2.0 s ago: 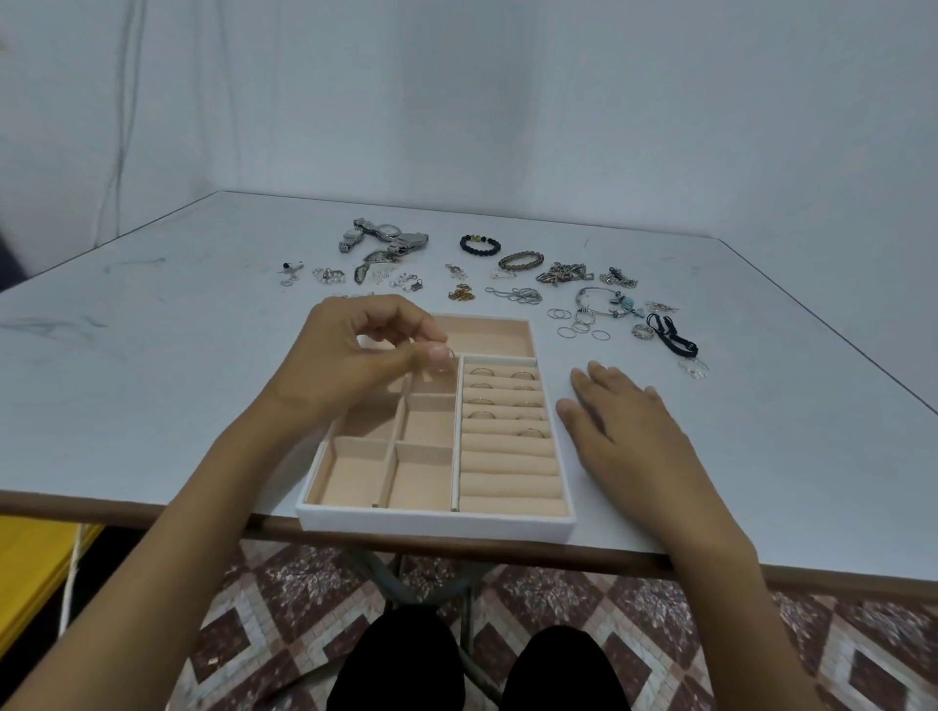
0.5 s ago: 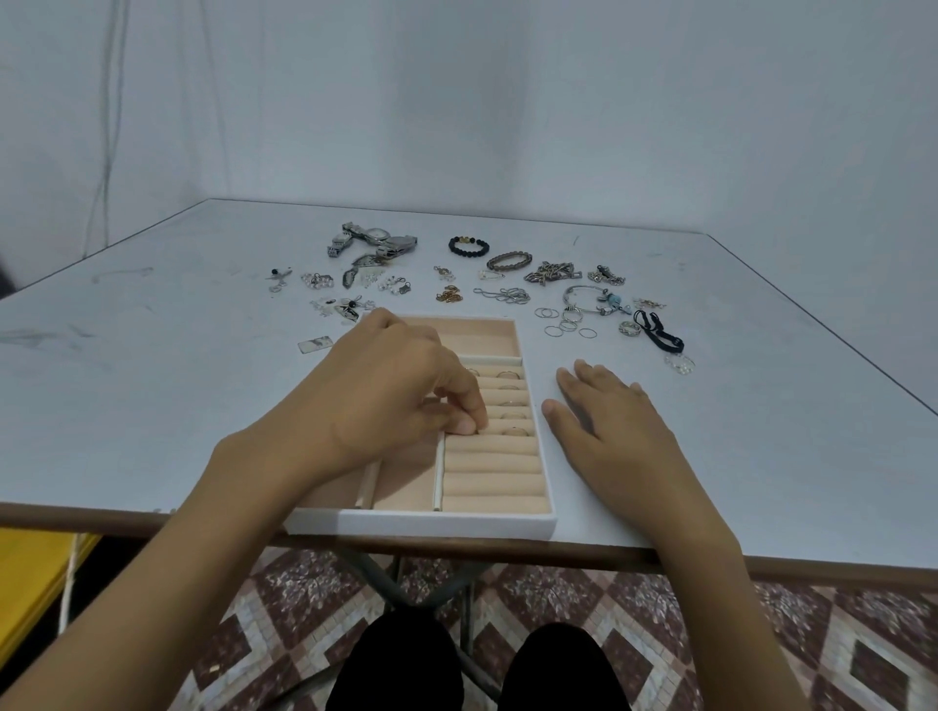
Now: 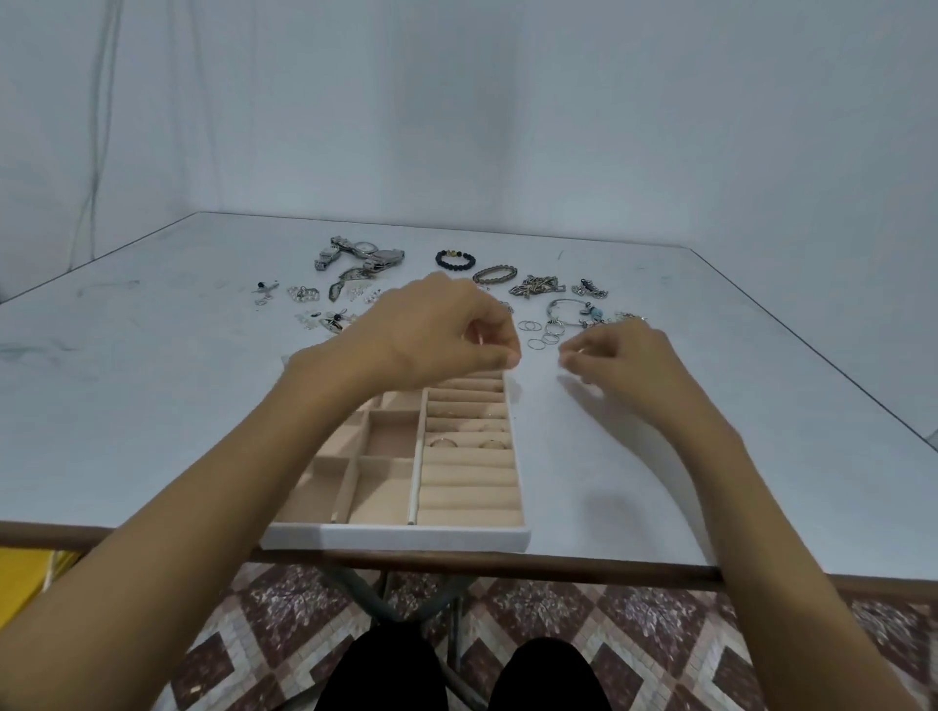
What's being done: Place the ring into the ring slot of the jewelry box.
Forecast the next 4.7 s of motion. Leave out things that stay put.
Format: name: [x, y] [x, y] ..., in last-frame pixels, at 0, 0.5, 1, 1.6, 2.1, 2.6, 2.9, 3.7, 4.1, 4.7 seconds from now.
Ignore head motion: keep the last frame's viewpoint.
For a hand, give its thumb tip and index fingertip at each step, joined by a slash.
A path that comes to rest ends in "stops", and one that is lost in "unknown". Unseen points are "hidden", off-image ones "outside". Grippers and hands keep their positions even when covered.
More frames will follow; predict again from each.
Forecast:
thin silver ring: [535, 344] hidden hidden [533, 337] [454, 368] [442, 425] stops
thin silver ring: hidden hidden hidden [563, 346] [563, 359] [556, 355] [554, 328] [488, 452] [485, 461] [489, 464]
left hand: [522, 356]/[513, 356] [543, 324]/[532, 313] [540, 330]/[527, 319] [544, 326]/[540, 319] [452, 366]/[460, 357] [446, 416]/[451, 405] stops
right hand: [560, 362]/[552, 361] [561, 332]/[571, 341] [564, 322]/[563, 309] [560, 340]/[568, 342] [567, 357]/[589, 365] [553, 355]/[564, 346] [553, 326]/[560, 322] [483, 457]/[494, 448] [484, 457]/[486, 458] [489, 462]/[491, 461]

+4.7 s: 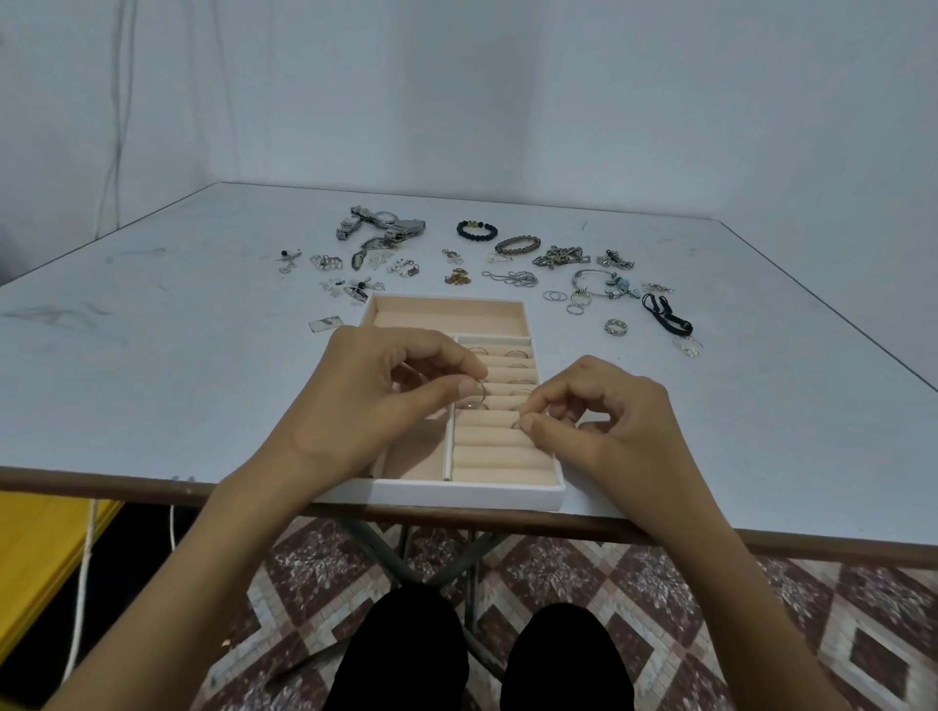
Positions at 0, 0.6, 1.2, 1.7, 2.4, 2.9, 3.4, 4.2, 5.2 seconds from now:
thin silver ring: [478, 391] [479, 414] [481, 423] stops
thin silver ring: hidden hidden hidden hidden hidden [554, 294] [554, 294] [555, 295] [384, 243]
thin silver ring: hidden hidden hidden hidden hidden [575, 307] [576, 298] [579, 286] [573, 273]
left hand: [476, 382]/[487, 369] [485, 402]/[493, 391] [495, 416]/[506, 415] [486, 414]/[502, 411] [485, 410]/[502, 412] [361, 306]/[378, 303] [356, 302]/[375, 300] [551, 287]/[556, 282] [381, 233]/[375, 231]
right hand: [521, 424]/[525, 422] [568, 388]/[552, 357] [567, 400]/[551, 365] [559, 400]/[552, 365] [557, 410]/[551, 379] [552, 402]/[549, 380] [571, 310]/[559, 295] [573, 285]/[574, 278] [571, 261]/[570, 257]

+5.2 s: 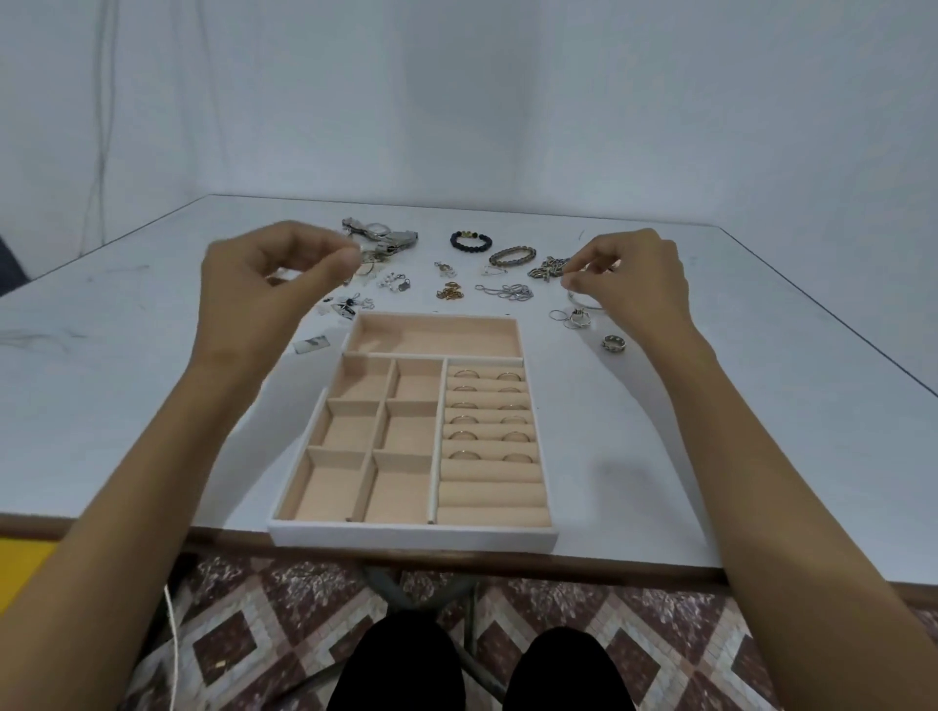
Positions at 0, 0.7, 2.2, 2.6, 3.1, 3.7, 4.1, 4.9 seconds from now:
thin silver ring: [363, 265] [358, 313] [382, 330] [476, 442] [476, 474] [473, 474] [470, 476] [465, 475]
thin silver ring: [569, 289] [528, 380] [512, 476] stops
left hand: [363, 253]/[356, 252] [352, 302]/[350, 298] [380, 323]/[379, 319] [480, 452]/[481, 420] [498, 474]/[493, 466] [482, 468]/[489, 464] [482, 472]/[494, 464] [534, 309]/[556, 300]
right hand: [566, 276]/[566, 271] [529, 381]/[531, 367] [515, 472]/[511, 475] [575, 397]/[556, 390] [566, 407]/[551, 407] [566, 410]/[550, 408] [566, 411]/[549, 411] [583, 332]/[565, 314]

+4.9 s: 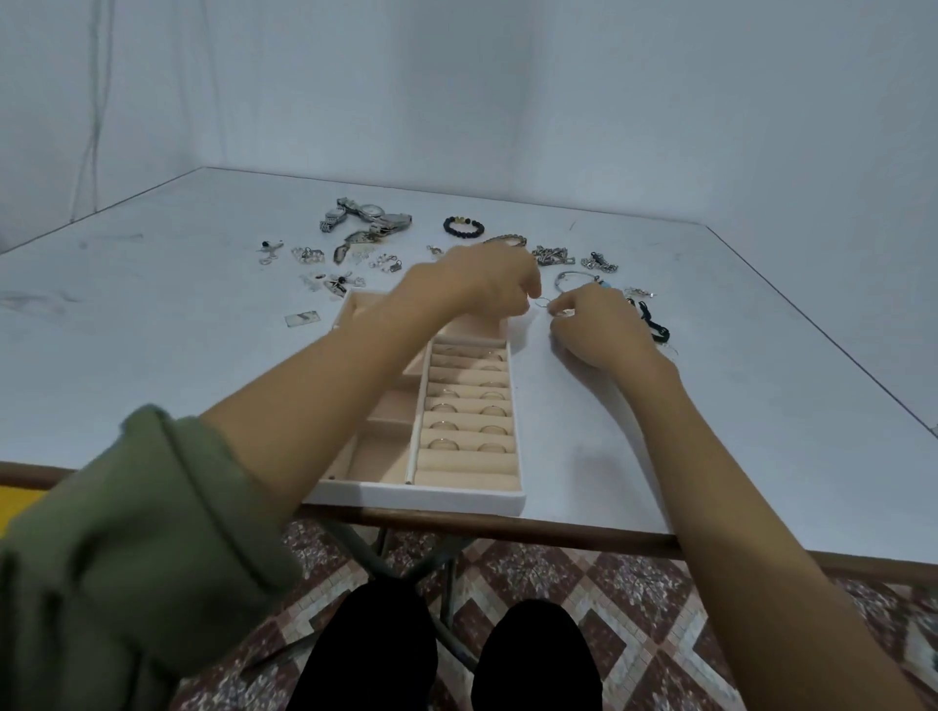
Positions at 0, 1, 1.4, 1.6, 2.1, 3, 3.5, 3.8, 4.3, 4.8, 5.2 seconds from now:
thin silver ring: [541, 302] [537, 290] [536, 285] [514, 282] [492, 288] [450, 363] [450, 356] [432, 371] [437, 461] [436, 485] [435, 486]
thin silver ring: hidden hidden hidden hidden hidden [554, 341] [558, 340] [543, 340] [535, 353] [562, 400] [560, 402]
left hand: [519, 296]/[540, 288] [538, 299]/[522, 287] [538, 288]/[535, 279] [519, 287]/[511, 278] [503, 299]/[485, 285] [466, 372]/[452, 359] [465, 360]/[448, 350] [446, 360]/[437, 349] [448, 442]/[457, 434] [458, 461]/[466, 448] [457, 464]/[468, 461]
right hand: [564, 320]/[549, 302] [552, 319]/[558, 316] [544, 342]/[565, 340] [545, 346]/[564, 351] [558, 340]/[561, 343] [558, 345]/[555, 339] [559, 342]/[562, 335] [546, 340]/[548, 332] [537, 348]/[544, 341] [562, 392]/[571, 386] [560, 396]/[568, 390]

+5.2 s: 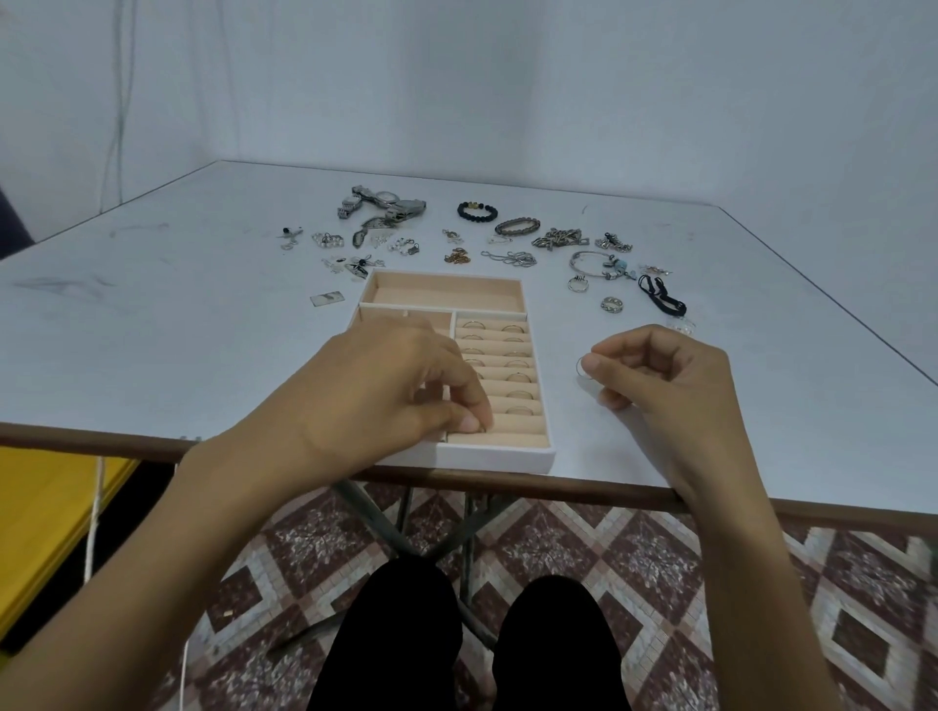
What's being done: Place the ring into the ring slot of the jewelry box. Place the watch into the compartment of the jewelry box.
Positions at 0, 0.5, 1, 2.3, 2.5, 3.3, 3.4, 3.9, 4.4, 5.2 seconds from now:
thin silver ring: [585, 365] [554, 367] [518, 421] [521, 427] [529, 416] stops
white jewelry box with beige lining: [437, 365] [437, 365] [437, 365] [437, 365] [437, 365] [455, 354] [455, 354] [454, 354] [460, 360] [460, 360]
left hand: [490, 420]/[499, 419] [342, 335]/[353, 307] [334, 355]/[352, 304] [335, 338]/[350, 310] [334, 338]/[360, 319] [362, 334]/[390, 309] [361, 334]/[387, 308] [354, 335]/[379, 311] [343, 283]/[375, 275] [328, 199]/[352, 201]
right hand: [583, 361]/[592, 355] [556, 363]/[562, 352] [512, 422]/[516, 414] [521, 416]/[500, 405] [552, 371]/[538, 332] [547, 365]/[542, 328] [546, 366]/[542, 327] [556, 354]/[545, 332] [546, 309]/[539, 309] [495, 212]/[489, 214]

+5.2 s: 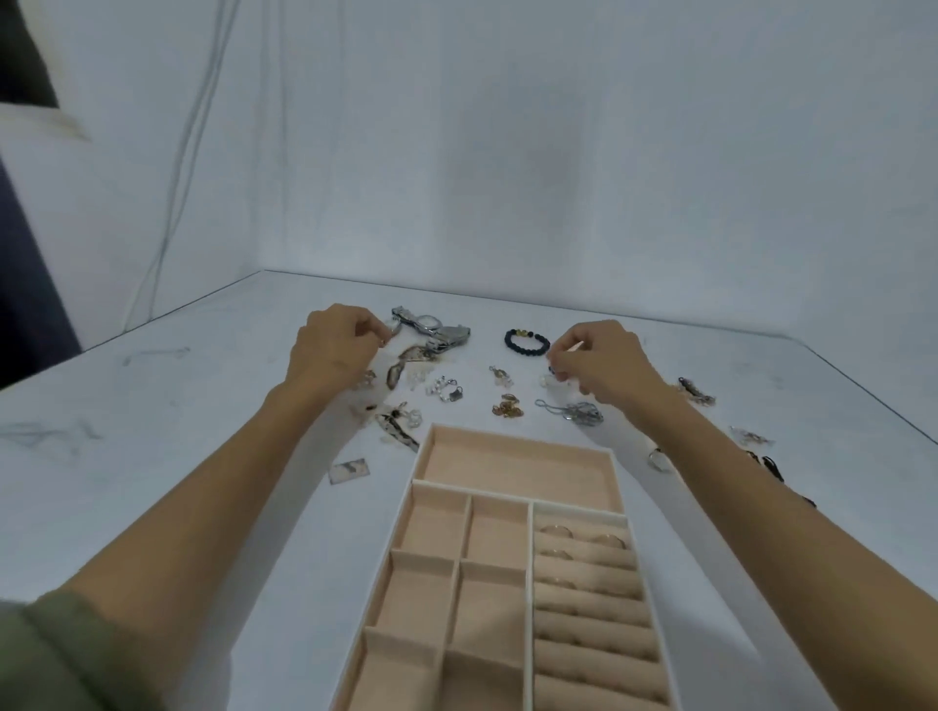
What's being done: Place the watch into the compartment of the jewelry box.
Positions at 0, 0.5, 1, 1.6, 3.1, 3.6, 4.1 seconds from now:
slim silver watch: hidden hidden hidden [386, 283] [461, 464] [442, 464] [438, 469]
large silver watch with dark dial: [450, 336] [450, 336] [448, 340] [452, 305] [554, 363] [550, 373] [540, 384]
left hand: [365, 335]/[391, 336] [394, 318]/[388, 315] [387, 326]/[391, 295] [402, 290]/[398, 263] [491, 470]/[483, 448] [456, 434]/[451, 436] [459, 437]/[465, 436]
right hand: [557, 361]/[549, 361] [444, 331]/[461, 336] [428, 339]/[458, 334] [438, 322]/[462, 297] [529, 378]/[546, 343] [526, 386]/[542, 352] [517, 400]/[535, 362]

